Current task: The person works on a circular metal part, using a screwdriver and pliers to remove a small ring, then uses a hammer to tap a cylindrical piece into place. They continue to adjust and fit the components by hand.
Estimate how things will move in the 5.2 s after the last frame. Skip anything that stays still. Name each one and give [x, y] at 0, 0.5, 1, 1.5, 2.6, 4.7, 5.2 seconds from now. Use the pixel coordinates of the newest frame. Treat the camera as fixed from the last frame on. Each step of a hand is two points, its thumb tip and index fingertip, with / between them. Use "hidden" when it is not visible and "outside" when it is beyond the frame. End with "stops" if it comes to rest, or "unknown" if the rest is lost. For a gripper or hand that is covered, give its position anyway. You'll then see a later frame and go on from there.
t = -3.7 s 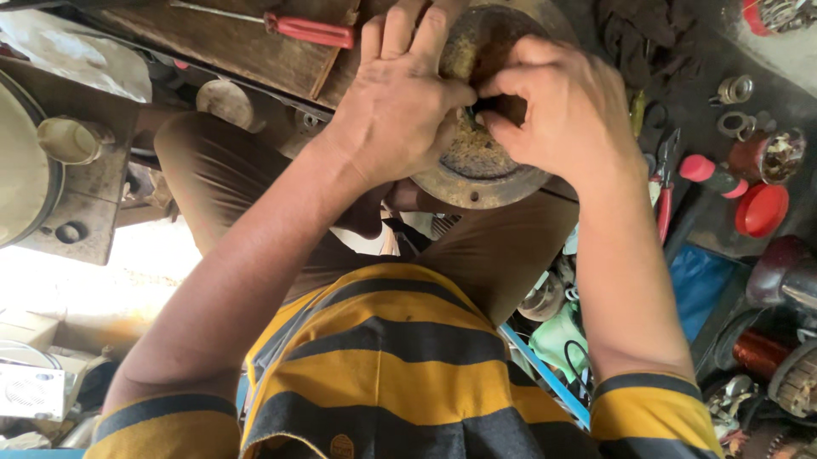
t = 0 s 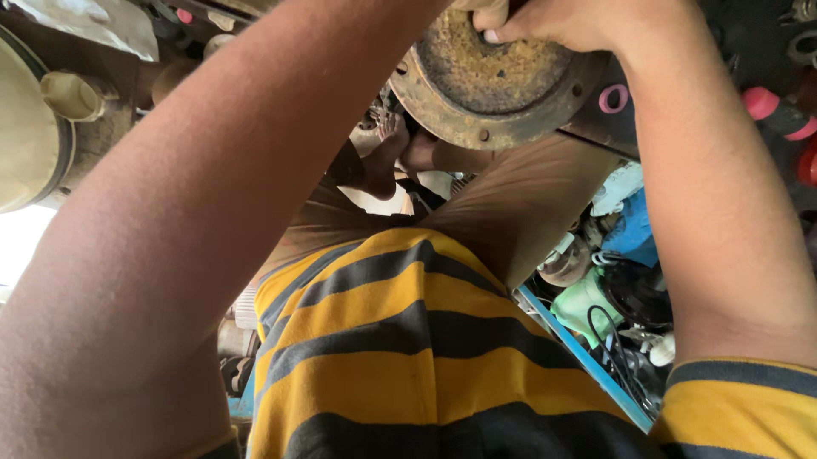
right hand: [496, 29]/[508, 11] [484, 40]/[506, 16] [503, 51]/[528, 19] [504, 63]/[515, 30] [524, 25]/[572, 18] [517, 41]/[493, 23] [528, 34]/[508, 27]

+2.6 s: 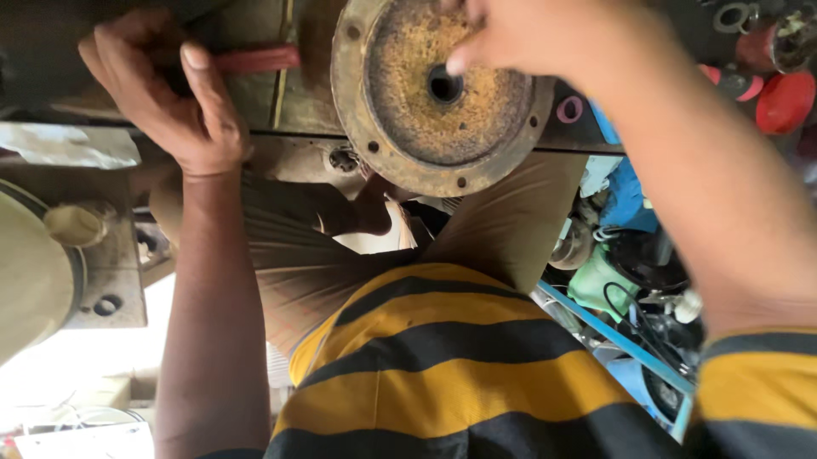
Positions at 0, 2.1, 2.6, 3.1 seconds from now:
rusty round metal plate: [443, 84] [446, 80] [456, 79] [480, 106]
right hand: [474, 60]/[515, 41] [471, 84]/[446, 75] [479, 72]/[460, 72] [485, 59]/[487, 50]

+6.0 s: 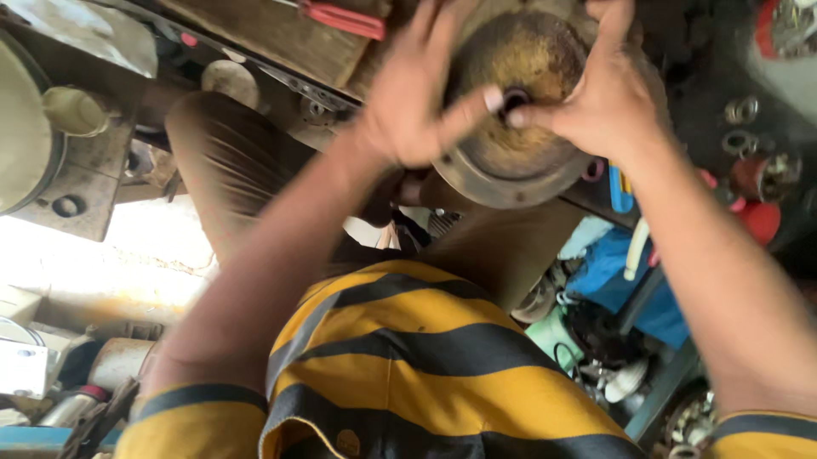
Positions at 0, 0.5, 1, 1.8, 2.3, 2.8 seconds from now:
rusty round metal plate: [516, 102] [516, 127] [503, 124] [506, 131] [499, 134] [495, 122]
small pink seal ring: [513, 103] [511, 110] [497, 105] [496, 114] stops
left hand: [511, 102]/outside [475, 215]/[496, 105] [478, 208]/[486, 97] [454, 204]/[488, 108] [475, 145]/[482, 102] [460, 80]/[436, 28]

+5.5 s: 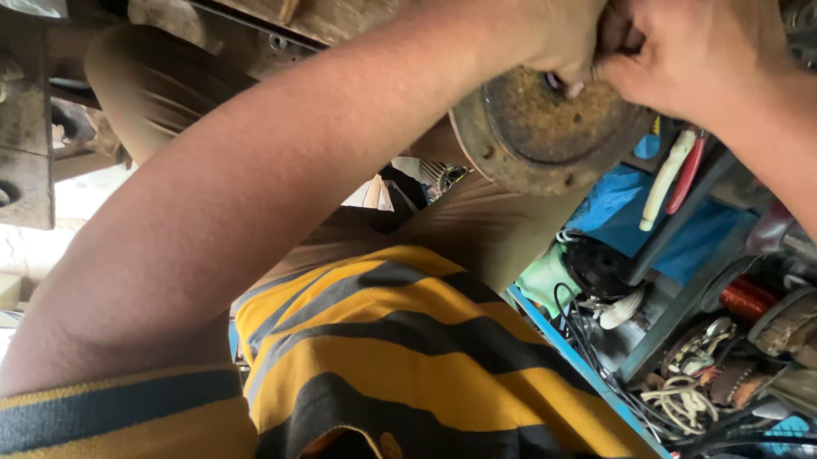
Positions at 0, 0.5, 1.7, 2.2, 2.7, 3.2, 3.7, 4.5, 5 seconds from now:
rusty round metal plate: [551, 99] [562, 115] [578, 108] [568, 112] [537, 58] [524, 46] [525, 52] [528, 66] [514, 41]
small pink seal ring: [555, 80] hidden hidden hidden [553, 68] [544, 48] [548, 39] hidden hidden
left hand: [556, 82]/[571, 22] [571, 76]/[584, 18] [599, 59]/[604, 2] [591, 49]/outside [568, 113]/outside [512, 105]/outside [477, 124]/[507, 68] [463, 133]/[513, 75] [486, 132]/[531, 85]
right hand: [607, 68]/[632, 50] [594, 76]/[626, 48] [613, 20]/outside [591, 25]/outside [542, 36]/outside [527, 43]/outside [530, 41]/outside [540, 36]/outside [530, 2]/outside

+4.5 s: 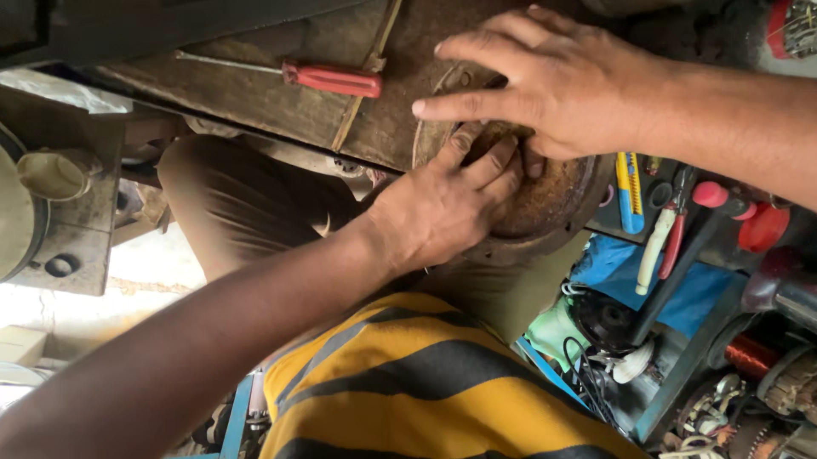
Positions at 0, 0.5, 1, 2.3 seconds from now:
rusty round metal plate: [530, 172] [517, 153] [504, 156] [495, 158]
mallet with pink-red faces: [712, 219] [712, 219] [712, 219] [711, 239]
left hand: [476, 224]/[517, 176] [496, 222]/[533, 183] [456, 249]/[497, 175] [430, 255]/[482, 160]
right hand: [538, 145]/[428, 108] [528, 122]/[432, 121] unknown

